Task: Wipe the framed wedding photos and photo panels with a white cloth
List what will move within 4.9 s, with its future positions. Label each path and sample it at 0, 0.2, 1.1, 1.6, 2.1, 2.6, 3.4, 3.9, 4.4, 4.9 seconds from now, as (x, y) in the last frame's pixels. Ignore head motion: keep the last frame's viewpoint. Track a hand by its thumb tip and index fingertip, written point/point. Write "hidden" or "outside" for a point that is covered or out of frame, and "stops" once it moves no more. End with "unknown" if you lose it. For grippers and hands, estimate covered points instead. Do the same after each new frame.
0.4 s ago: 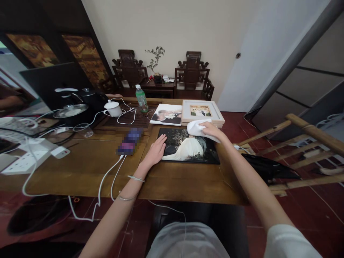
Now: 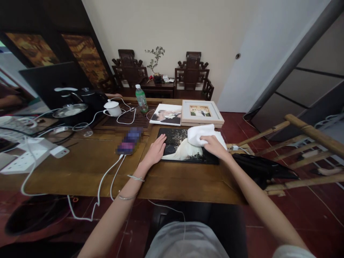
white cloth: (204, 136) (209, 157) (193, 128) (195, 157) (186, 127) (190, 145) (180, 127) (186, 153) (183, 131) (180, 149)
right hand: (207, 146)/(198, 145) (214, 175)/(200, 170) (194, 133)/(186, 133) (198, 175)/(182, 170) (188, 130)/(182, 131) (191, 158)/(180, 157) (181, 128)/(176, 130) (186, 167)/(172, 163) (180, 137)/(172, 135) (187, 161)/(176, 165)

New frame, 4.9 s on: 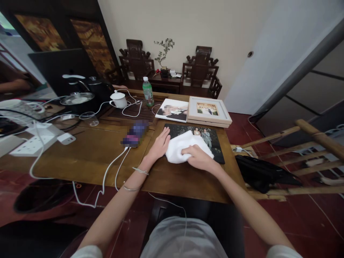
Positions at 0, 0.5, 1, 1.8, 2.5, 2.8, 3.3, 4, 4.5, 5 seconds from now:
white cloth: (186, 146) (194, 127) (182, 123) (215, 159) (205, 127) (208, 134) (206, 151) (199, 128) (196, 151) (188, 124)
right hand: (192, 159)/(181, 162) (191, 131)/(184, 128) (182, 127)/(176, 127) (222, 178)/(207, 173) (210, 130)/(204, 130) (213, 143)/(207, 143) (210, 167)/(199, 167) (200, 132)/(191, 132) (197, 165)/(185, 165) (187, 124)/(181, 125)

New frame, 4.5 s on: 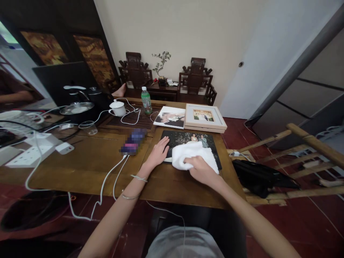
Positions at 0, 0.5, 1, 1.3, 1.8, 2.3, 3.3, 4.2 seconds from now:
white cloth: (193, 156) (185, 130) (190, 158) (188, 149) (180, 146) (194, 136) (213, 143) (190, 146)
left hand: (168, 146)/(170, 140) (168, 146)/(170, 140) (168, 146)/(171, 140) (168, 146)/(171, 140) (162, 138)/(166, 132) (170, 146)/(171, 140) (170, 146)/(172, 140) (165, 140)/(169, 134)
right hand: (195, 170)/(182, 171) (184, 130)/(178, 131) (191, 175)/(178, 173) (190, 161)/(179, 161) (177, 160)/(165, 159) (193, 143)/(184, 140) (213, 152)/(203, 149) (183, 161)/(175, 155)

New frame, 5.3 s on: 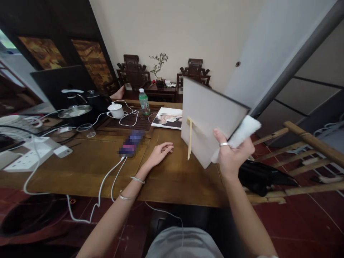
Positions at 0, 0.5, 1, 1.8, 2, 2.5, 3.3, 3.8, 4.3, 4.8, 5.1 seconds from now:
white cloth: (242, 134) (213, 167) (233, 152) (211, 154) (211, 155) (211, 154) (211, 152) (207, 142) (209, 149) (206, 140) (213, 163)
dark wedding photo panel with white back and stand: (210, 122) (197, 145) (190, 156) (186, 151) stops
left hand: (172, 146)/(173, 144) (169, 144)/(168, 142) (168, 144)/(166, 142) (169, 151)/(162, 143) (169, 151)/(163, 144) (170, 150)/(169, 142) stops
right hand: (216, 130)/(222, 133) (215, 149)/(226, 146) (229, 169)/(227, 174) (210, 171)/(198, 167) (209, 170)/(197, 167) (210, 169)/(199, 165) (211, 169)/(200, 165) (206, 154)/(197, 149) (212, 161)/(203, 158) (207, 150)/(199, 147) (219, 180)/(206, 178)

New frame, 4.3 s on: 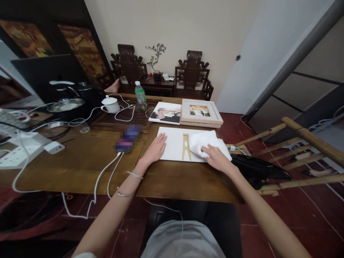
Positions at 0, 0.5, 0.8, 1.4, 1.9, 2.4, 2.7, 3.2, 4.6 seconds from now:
white cloth: (208, 145) (205, 135) (212, 158) (197, 141) (194, 135) (191, 156) (188, 134) (186, 151) (170, 128)
right hand: (211, 157)/(201, 153) (205, 145)/(198, 142) (217, 175)/(204, 173) (194, 156)/(182, 151) (192, 147)/(179, 141) (189, 174)/(175, 172) (184, 145)/(173, 141) (184, 165)/(172, 165) (162, 130)/(158, 128)

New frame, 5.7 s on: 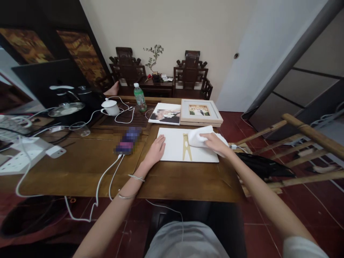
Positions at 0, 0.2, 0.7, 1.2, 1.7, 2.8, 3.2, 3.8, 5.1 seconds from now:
white cloth: (204, 137) (200, 129) (207, 143) (209, 150) (203, 129) (197, 131) (197, 158) (191, 131) (184, 154)
right hand: (207, 143)/(198, 141) (203, 130)/(195, 128) (212, 149)/(204, 149) (214, 156)/(204, 155) (206, 129)/(200, 128) (192, 137)/(183, 131) (198, 177)/(183, 176) (187, 141)/(177, 137) (180, 172)/(170, 170)

